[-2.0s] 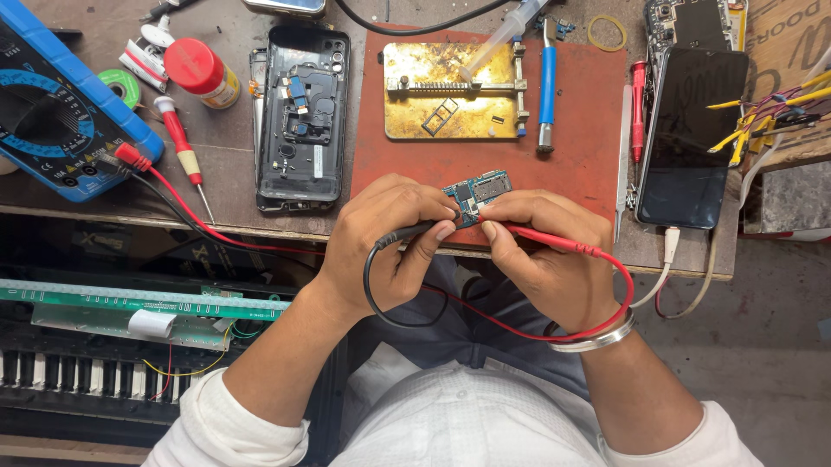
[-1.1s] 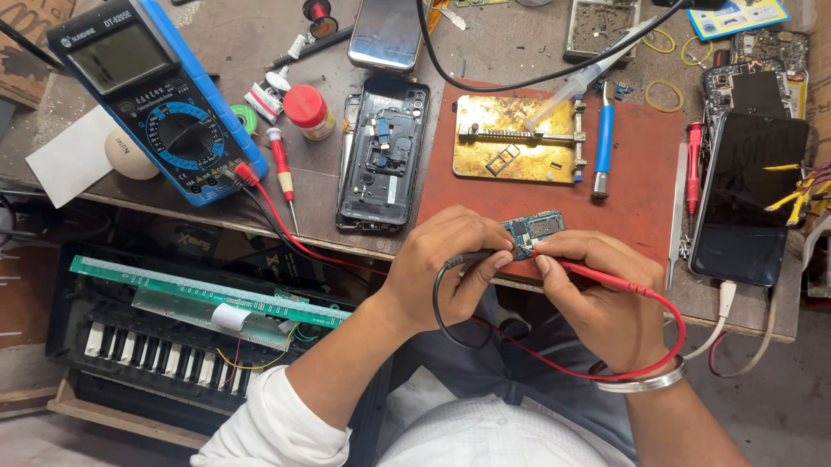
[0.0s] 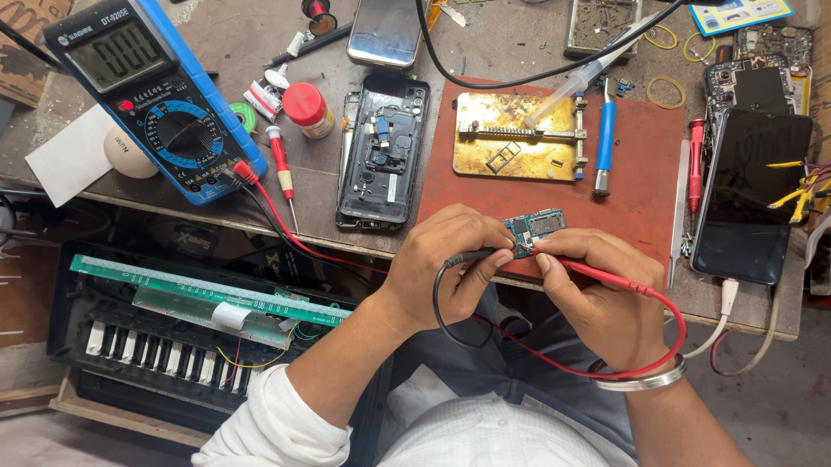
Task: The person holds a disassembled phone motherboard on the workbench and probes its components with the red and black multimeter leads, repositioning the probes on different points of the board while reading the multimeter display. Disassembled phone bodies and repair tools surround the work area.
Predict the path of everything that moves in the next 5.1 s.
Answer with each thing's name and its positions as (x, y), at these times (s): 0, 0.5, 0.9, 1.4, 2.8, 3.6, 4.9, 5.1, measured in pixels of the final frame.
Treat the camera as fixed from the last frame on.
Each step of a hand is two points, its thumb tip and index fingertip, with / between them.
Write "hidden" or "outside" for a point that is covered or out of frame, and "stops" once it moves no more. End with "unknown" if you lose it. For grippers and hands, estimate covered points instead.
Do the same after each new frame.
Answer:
small blue-green phone motherboard: (535, 231) (533, 236) (516, 238) (518, 236) (518, 226) stops
red multimeter probe: (599, 274) (614, 261) (557, 252) (566, 252) (593, 307) stops
black multimeter probe: (475, 254) (463, 254) (447, 249) (468, 262) (476, 270) (476, 270) (483, 264) (482, 264)
left hand: (513, 254)/(505, 246) (501, 252)/(496, 247) (488, 246)/(483, 241) (510, 261)/(500, 253) (518, 264)/(510, 252) stops
right hand: (546, 257)/(546, 242) (555, 255)/(579, 221) (516, 270)/(525, 226) (529, 271)/(531, 232) (555, 274)/(557, 260) stops

